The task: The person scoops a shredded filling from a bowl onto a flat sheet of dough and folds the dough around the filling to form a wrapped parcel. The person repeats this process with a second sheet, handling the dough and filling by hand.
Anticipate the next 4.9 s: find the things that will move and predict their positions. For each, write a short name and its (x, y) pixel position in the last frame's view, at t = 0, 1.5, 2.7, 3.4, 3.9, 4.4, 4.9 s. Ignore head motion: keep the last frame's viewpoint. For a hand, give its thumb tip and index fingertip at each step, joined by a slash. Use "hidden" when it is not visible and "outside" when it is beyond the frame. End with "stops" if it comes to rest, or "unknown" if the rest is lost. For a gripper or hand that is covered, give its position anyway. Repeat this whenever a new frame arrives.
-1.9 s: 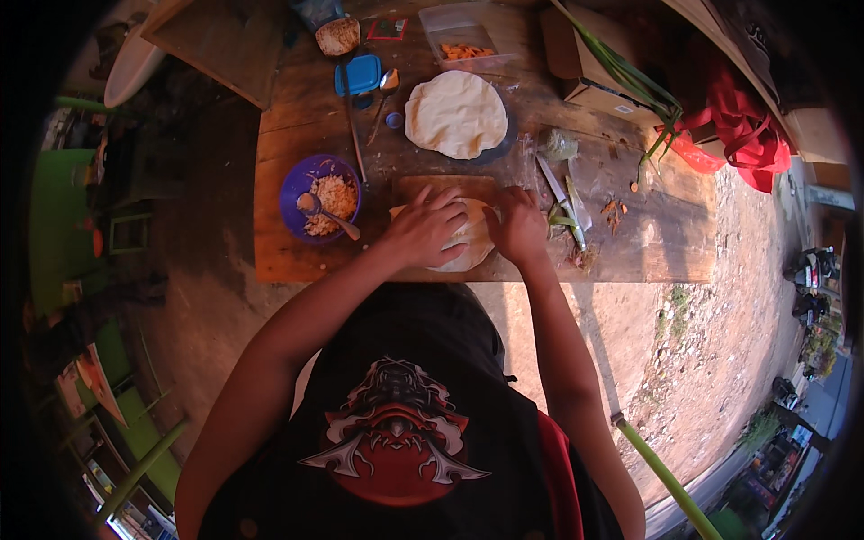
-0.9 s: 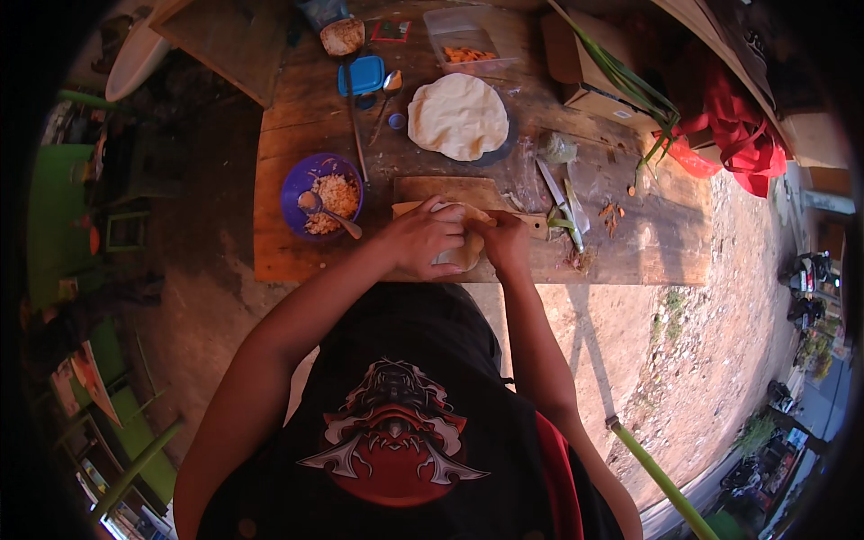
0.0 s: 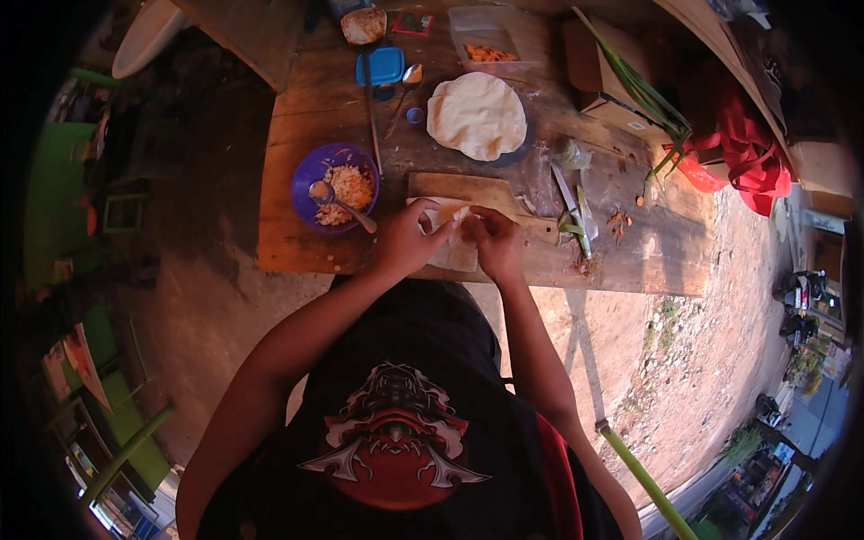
left hand: (453, 225)/(437, 215) (434, 211)/(423, 201) (460, 221)/(458, 201) (454, 218)/(446, 197) (459, 228)/(462, 220) (451, 235)/(458, 229) (448, 230)/(466, 217)
right hand: (472, 218)/(471, 211) (456, 225)/(458, 212) (467, 220)/(468, 205) (474, 211)/(478, 206) (476, 208)/(479, 204) (481, 258)/(468, 232) (483, 259)/(461, 238)

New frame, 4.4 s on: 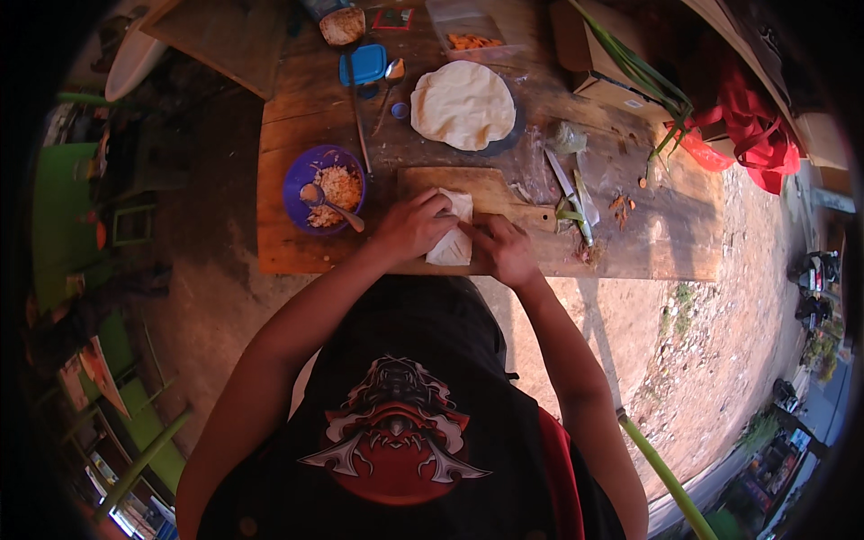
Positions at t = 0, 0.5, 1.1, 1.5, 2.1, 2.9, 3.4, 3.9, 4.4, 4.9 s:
left hand: (446, 229)/(452, 222) (442, 224)/(460, 210) (447, 214)/(461, 203) (440, 220)/(456, 210) (444, 217)/(461, 200) (457, 205)/(462, 196) (458, 205)/(458, 195) (459, 202)/(445, 195) (455, 194)/(447, 187) (457, 200)/(450, 186)
right hand: (479, 250)/(463, 225) (480, 251)/(455, 231) (469, 244)/(444, 228) (467, 253)/(439, 235) (474, 225)/(480, 210) (460, 224)/(468, 222) (449, 213)/(464, 214) (451, 217)/(462, 219) (461, 206)/(468, 208) (466, 204)/(471, 207)

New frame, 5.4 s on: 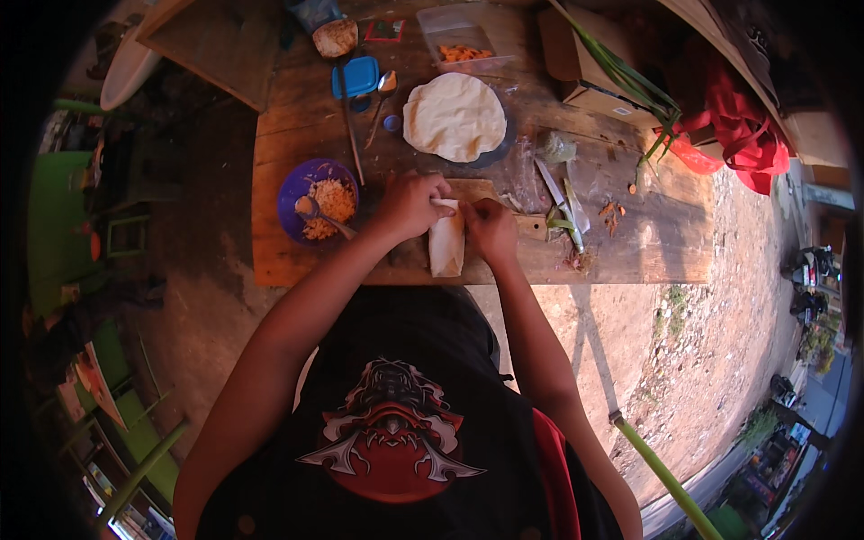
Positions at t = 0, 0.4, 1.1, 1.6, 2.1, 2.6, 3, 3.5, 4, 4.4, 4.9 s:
left hand: (448, 212)/(442, 196) (438, 234)/(446, 225) (433, 241)/(452, 227) (433, 276)/(458, 230) (431, 279)/(460, 235) (429, 252)/(459, 239) (430, 257)/(449, 240) (436, 252)/(450, 236) (445, 226)/(442, 202) (440, 219)/(432, 190) (442, 214)/(436, 194)
right hand: (460, 202)/(471, 213) (458, 204)/(470, 210) (460, 264)/(472, 260) (453, 263)/(449, 281) (465, 249)/(451, 248) (472, 257)/(471, 237) (470, 256)/(455, 237) (460, 254)/(454, 235) (452, 232)/(463, 228) (451, 223)/(466, 224) (451, 215)/(465, 206)

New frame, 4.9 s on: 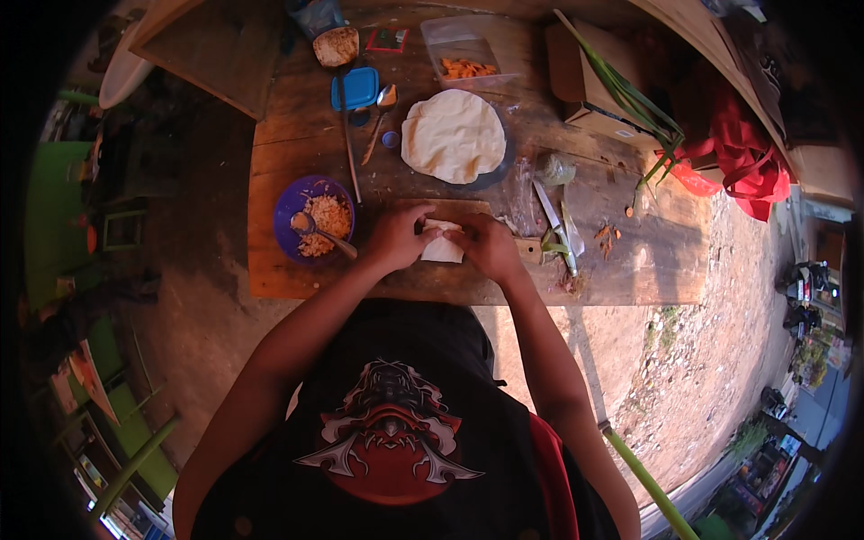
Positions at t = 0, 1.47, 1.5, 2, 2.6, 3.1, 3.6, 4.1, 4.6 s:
thin round dough wrapper with shredded filling: (441, 242) (445, 239) (445, 239) (445, 237) (448, 236) (450, 231) (438, 271) (444, 282) (460, 288)
left hand: (439, 232)/(433, 211) (436, 252)/(425, 228) (436, 249)/(425, 228) (430, 239)/(422, 234) (432, 224)/(433, 223) (438, 237)/(428, 209) (439, 268)/(443, 245) (441, 276)/(441, 258) (453, 281)/(456, 262)
right hand: (448, 234)/(462, 225) (458, 251)/(463, 251) (458, 250)/(461, 251) (460, 244)/(466, 246) (448, 254)/(456, 222) (457, 232)/(467, 208) (445, 303)/(447, 270) (443, 310)/(462, 275) (457, 308)/(481, 275)

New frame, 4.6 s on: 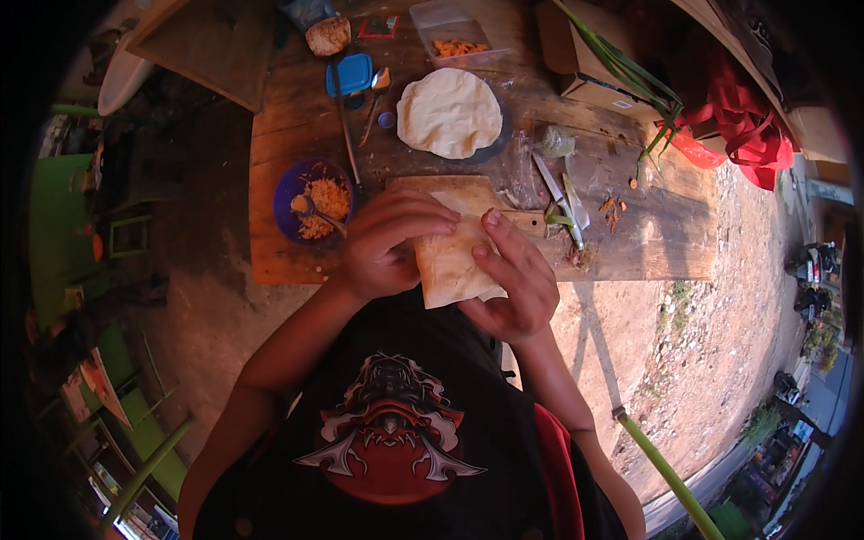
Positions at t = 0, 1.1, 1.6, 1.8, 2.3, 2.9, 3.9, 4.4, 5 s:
thin round dough wrapper with shredded filling: (458, 254) (441, 234) (438, 232) (445, 231) (445, 232) (442, 226) (448, 223) stops
left hand: (451, 249)/(452, 226) (424, 208)/(413, 196) (418, 208)/(399, 182) (416, 214)/(399, 183) (424, 214)/(428, 202) (439, 183)/(435, 180) (446, 182)/(443, 169) (449, 176)/(447, 170) (434, 184)/(428, 171)
right hand: (456, 276)/(478, 237) (470, 221)/(480, 201) (468, 230)/(478, 216) (487, 231)/(497, 214) (478, 240)/(480, 216) (475, 223)/(486, 205) (484, 199)/(497, 190) (472, 193)/(485, 181) (484, 197)/(498, 184)

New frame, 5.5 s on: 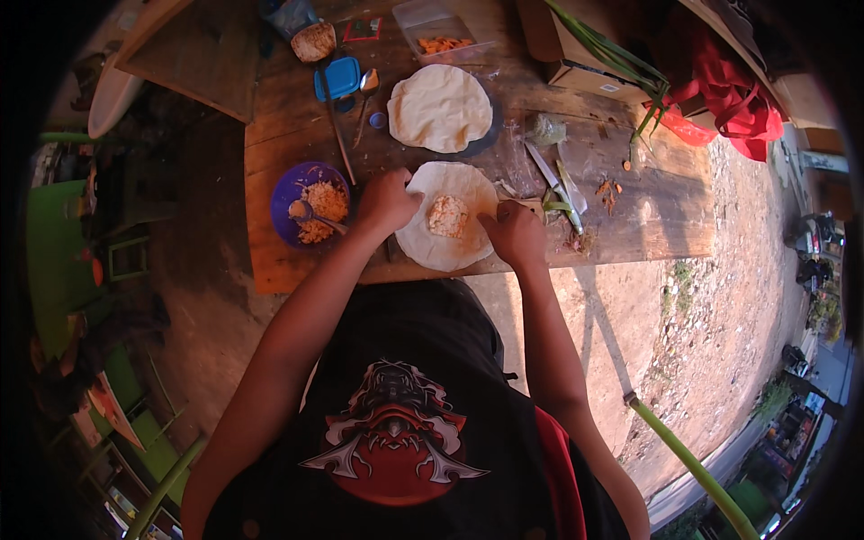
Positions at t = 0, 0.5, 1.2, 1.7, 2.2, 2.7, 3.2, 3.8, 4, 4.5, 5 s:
left hand: (420, 195)/(408, 184) (449, 199)/(443, 188) (465, 217)/(459, 204) (440, 252)/(419, 248) (451, 230)/(446, 217) (444, 224)/(453, 194) (426, 235)/(417, 225) (446, 240)/(421, 218) (448, 241)/(420, 220) (439, 248)/(419, 247) (436, 253)/(423, 240)
right hand: (482, 216)/(499, 217) (483, 217)/(497, 215) (481, 223)/(495, 212) (475, 225)/(489, 229) (481, 221)/(490, 220) (454, 221)/(471, 203) (452, 216)/(460, 195) (458, 203)/(468, 186) (457, 208)/(470, 190) (454, 257)/(461, 267) (448, 255)/(447, 268)

